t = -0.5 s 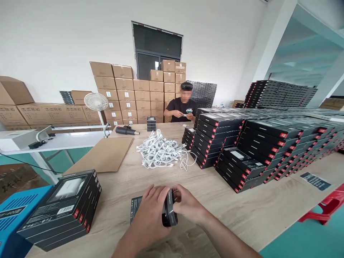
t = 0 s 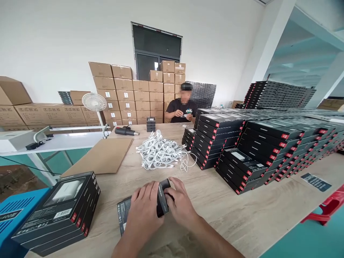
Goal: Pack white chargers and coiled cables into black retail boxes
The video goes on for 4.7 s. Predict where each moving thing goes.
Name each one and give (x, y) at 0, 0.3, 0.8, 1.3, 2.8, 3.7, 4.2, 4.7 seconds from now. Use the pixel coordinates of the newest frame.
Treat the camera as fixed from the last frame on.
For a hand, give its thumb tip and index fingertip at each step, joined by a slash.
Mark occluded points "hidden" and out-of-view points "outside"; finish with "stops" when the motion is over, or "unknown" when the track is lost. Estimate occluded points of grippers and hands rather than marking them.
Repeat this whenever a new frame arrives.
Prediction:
black retail box: (144, 206) (137, 210) (117, 221) stops
clear tray with white charger: hidden (161, 193) (167, 214) (170, 217) (169, 225) stops
coiled white cable: hidden hidden hidden hidden (166, 186) (164, 182) (158, 189) (156, 187)
left hand: (155, 208)/(161, 184) (155, 207)/(155, 180) (158, 211)/(166, 192) (173, 226)/(172, 205) (161, 191)/(163, 202) (159, 185)/(158, 202) (157, 186)/(158, 199) (155, 187)/(153, 197)
right hand: (168, 196)/(163, 195) (170, 183)/(174, 185) (169, 175)/(170, 178) (171, 155)/(169, 151) (172, 174)/(172, 186) (170, 175)/(169, 175) (165, 179)/(165, 179) (162, 178)/(165, 184)

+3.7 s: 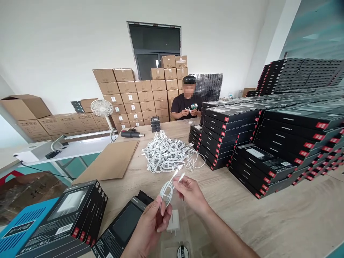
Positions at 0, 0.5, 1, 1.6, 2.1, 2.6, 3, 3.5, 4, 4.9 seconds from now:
coiled white cable: (168, 190) (161, 198) (158, 198) (155, 199) (158, 199) (155, 202) (153, 202) (153, 204) (149, 201) (152, 200)
left hand: (162, 196)/(163, 214) (159, 196)/(162, 211) (157, 198)/(156, 209) (153, 198)/(157, 208) (157, 200)/(162, 199) (151, 201)/(151, 212) (149, 201)/(150, 211) (152, 200)/(152, 211) (150, 200)/(151, 210) (159, 207)/(158, 205)
right hand: (174, 182)/(174, 181) (169, 186)/(169, 186) (164, 187)/(169, 193) (166, 188)/(167, 196) (173, 199)/(174, 202) (170, 192)/(167, 200) (161, 196)/(161, 200) (159, 198)/(151, 195) (156, 188)/(154, 191) (155, 191)/(155, 199)

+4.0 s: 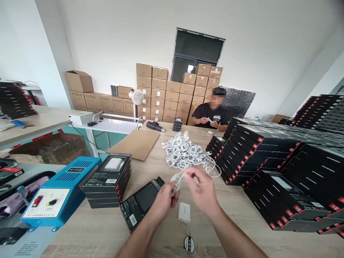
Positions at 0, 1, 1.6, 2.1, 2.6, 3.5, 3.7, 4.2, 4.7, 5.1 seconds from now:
clear tray with white charger: (186, 225) (186, 225) (186, 225) (186, 225) (188, 224) (192, 194) (191, 194) (188, 191) (188, 193) (184, 192)
coiled white cable: (176, 183) (175, 184) (181, 185) (184, 192) (201, 219) (206, 204) (201, 208) (195, 205) (195, 206) (191, 203)
left hand: (176, 183)/(174, 191) (179, 192)/(177, 190) (185, 189)/(183, 192) (188, 189)/(185, 193) (182, 215)/(175, 219) (196, 198)/(192, 195) (200, 201)/(196, 203) (197, 202)/(191, 199) (197, 200)/(191, 200) (191, 196)/(185, 198)
right hand: (186, 174)/(183, 176) (180, 177)/(179, 184) (187, 178)/(186, 177) (189, 185)/(184, 185) (205, 208)/(201, 211) (212, 199)/(209, 198) (207, 200)/(202, 198) (200, 201)/(197, 199) (200, 203)/(198, 191) (195, 201)/(193, 190)

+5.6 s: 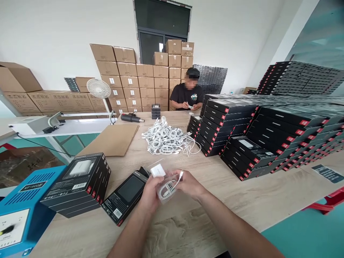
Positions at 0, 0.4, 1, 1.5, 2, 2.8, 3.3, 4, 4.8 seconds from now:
clear tray with white charger: (163, 181) (160, 179) (157, 179) (160, 180) (158, 182) (156, 181) (153, 181) (156, 182) (158, 185)
coiled white cable: (168, 188) (166, 187) (164, 186) (167, 188) (164, 189) (162, 189) (162, 188) (163, 191) (165, 195)
left hand: (166, 178)/(166, 172) (162, 177)/(161, 165) (160, 175)/(157, 164) (166, 178)/(162, 169) (163, 176)/(157, 166) (161, 177)/(157, 166) (160, 176)/(155, 166) (162, 178)/(158, 168) (161, 182)/(160, 171)
right hand: (171, 184)/(169, 176) (175, 177)/(177, 177) (177, 176)/(175, 174) (173, 169)/(169, 170) (167, 174)/(170, 173) (170, 172)/(163, 167) (167, 172)/(164, 170) (167, 172)/(160, 167) (170, 176)/(164, 170)

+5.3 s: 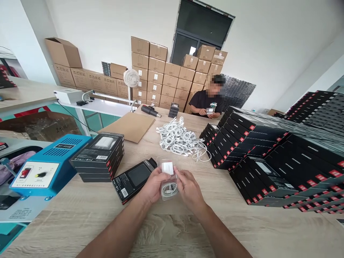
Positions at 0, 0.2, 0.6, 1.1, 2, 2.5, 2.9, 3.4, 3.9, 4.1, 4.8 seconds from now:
black retail box: (134, 180) (134, 180) (134, 180) (134, 180) (134, 180) (142, 180) (148, 180) (164, 178) (174, 176) (169, 179) (170, 184)
clear tray with white charger: (168, 178) (168, 179) (168, 177) (167, 177) (175, 187) (183, 170) (185, 160) (187, 159) (191, 164) (173, 166) (172, 186)
coiled white cable: (170, 188) (169, 189) (169, 187) (168, 188) (174, 199) (176, 175) (177, 162) hidden hidden hidden hidden
left hand: (173, 177)/(173, 167) (173, 177)/(172, 167) (171, 173)/(169, 164) (168, 172)/(170, 160) (179, 182)/(180, 173) unknown
right hand: (181, 179)/(174, 167) (180, 179)/(174, 168) (179, 177)/(174, 164) (179, 179)/(174, 165) (186, 174)/(185, 162) (198, 164)/(197, 162) (202, 163)/(200, 157) (206, 163)/(200, 152) (195, 177)/(188, 163) (187, 161)/(184, 155) (188, 179)/(186, 176)

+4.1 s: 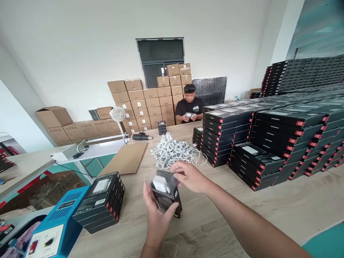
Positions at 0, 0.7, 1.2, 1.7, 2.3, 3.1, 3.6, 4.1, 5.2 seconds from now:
black retail box: (168, 199) (168, 204) (169, 206) (169, 208) (169, 208) (171, 209) (168, 210) (171, 198) (176, 208)
clear tray with white charger: (163, 186) (167, 205) (168, 208) (168, 210) (168, 211) (168, 212) (167, 213) (169, 200) (172, 210)
left hand: (172, 197)/(146, 182) (153, 196)/(154, 190) (157, 197)/(162, 193) (157, 202)/(162, 196) (159, 200)/(164, 199) (158, 210)/(170, 202) (159, 203)/(158, 189) (177, 212)/(157, 191) (178, 229)/(170, 193)
right hand: (174, 176)/(170, 172) (180, 193)/(176, 191) (177, 197)/(172, 195) (179, 202)/(173, 199) (176, 201)/(167, 201) (178, 207)/(168, 204) (177, 203)/(162, 202) (179, 191)/(174, 183) (188, 210)/(175, 195)

